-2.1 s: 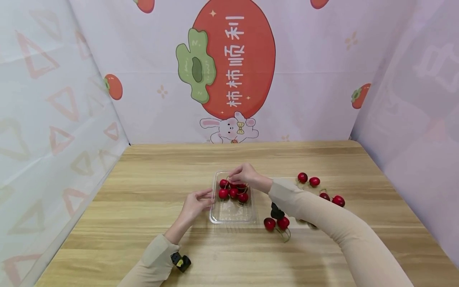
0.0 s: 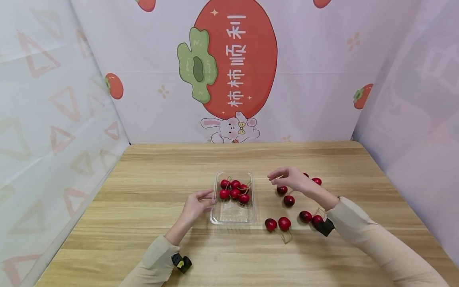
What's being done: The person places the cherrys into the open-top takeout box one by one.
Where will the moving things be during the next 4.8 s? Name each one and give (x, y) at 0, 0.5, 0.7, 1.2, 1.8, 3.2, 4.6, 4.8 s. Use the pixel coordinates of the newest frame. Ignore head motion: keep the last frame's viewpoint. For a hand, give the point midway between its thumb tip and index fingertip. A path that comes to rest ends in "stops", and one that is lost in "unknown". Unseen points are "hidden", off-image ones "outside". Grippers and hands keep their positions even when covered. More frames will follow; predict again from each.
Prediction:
right hand: (271, 180) (284, 181) (287, 182) (292, 185) (291, 187) (291, 187) (292, 184) (292, 183)

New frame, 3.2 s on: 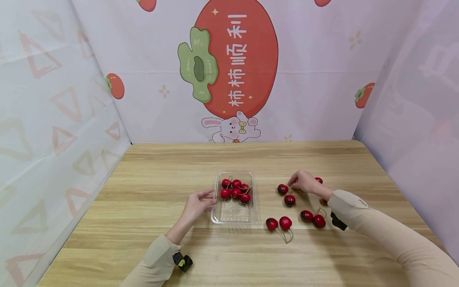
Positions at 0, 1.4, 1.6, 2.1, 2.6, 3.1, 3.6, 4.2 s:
pair of red cherries: (286, 195) (285, 194) (285, 193) (284, 190) (282, 187) (280, 185) (275, 185) (267, 186)
right hand: (292, 186) (293, 183) (293, 183) (293, 180) (293, 177) (291, 174) (286, 174) (279, 176)

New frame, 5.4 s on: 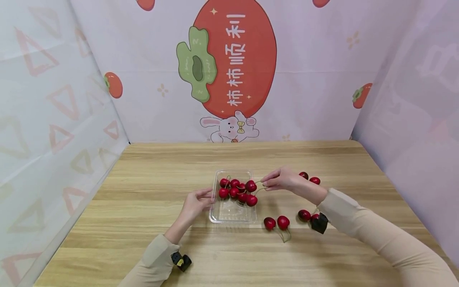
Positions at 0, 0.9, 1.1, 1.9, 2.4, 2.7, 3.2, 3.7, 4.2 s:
pair of red cherries: (251, 194) (246, 203) (246, 204) (244, 208) stops
right hand: (264, 184) (257, 192) (256, 193) (252, 196) (251, 198) (250, 198) (250, 198) (257, 192) (264, 190)

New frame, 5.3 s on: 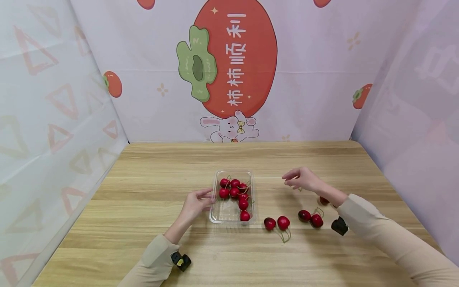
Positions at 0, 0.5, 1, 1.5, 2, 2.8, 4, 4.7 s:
right hand: (286, 181) (291, 182) (295, 183) (299, 185) (300, 187) (300, 189) (301, 181) (304, 173)

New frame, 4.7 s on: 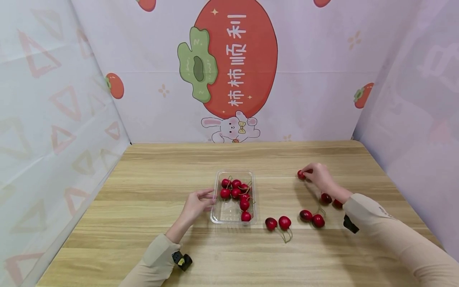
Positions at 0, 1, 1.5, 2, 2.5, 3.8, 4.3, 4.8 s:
pair of red cherries: (306, 175) (300, 172) (292, 172) (284, 172) (272, 173) (242, 181) (236, 183) (231, 188)
right hand: (305, 173) (302, 163) (294, 162) (285, 162) (272, 163) (239, 169) (233, 173) (228, 179)

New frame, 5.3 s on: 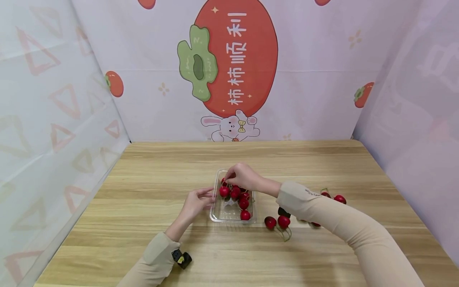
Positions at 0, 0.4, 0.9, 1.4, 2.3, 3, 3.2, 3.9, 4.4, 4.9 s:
pair of red cherries: (229, 192) (229, 194) (229, 196) (229, 198) (229, 201) stops
right hand: (225, 183) (224, 185) (224, 187) (223, 188) (222, 192) (223, 186) (226, 184) (239, 182) (251, 181) (264, 182)

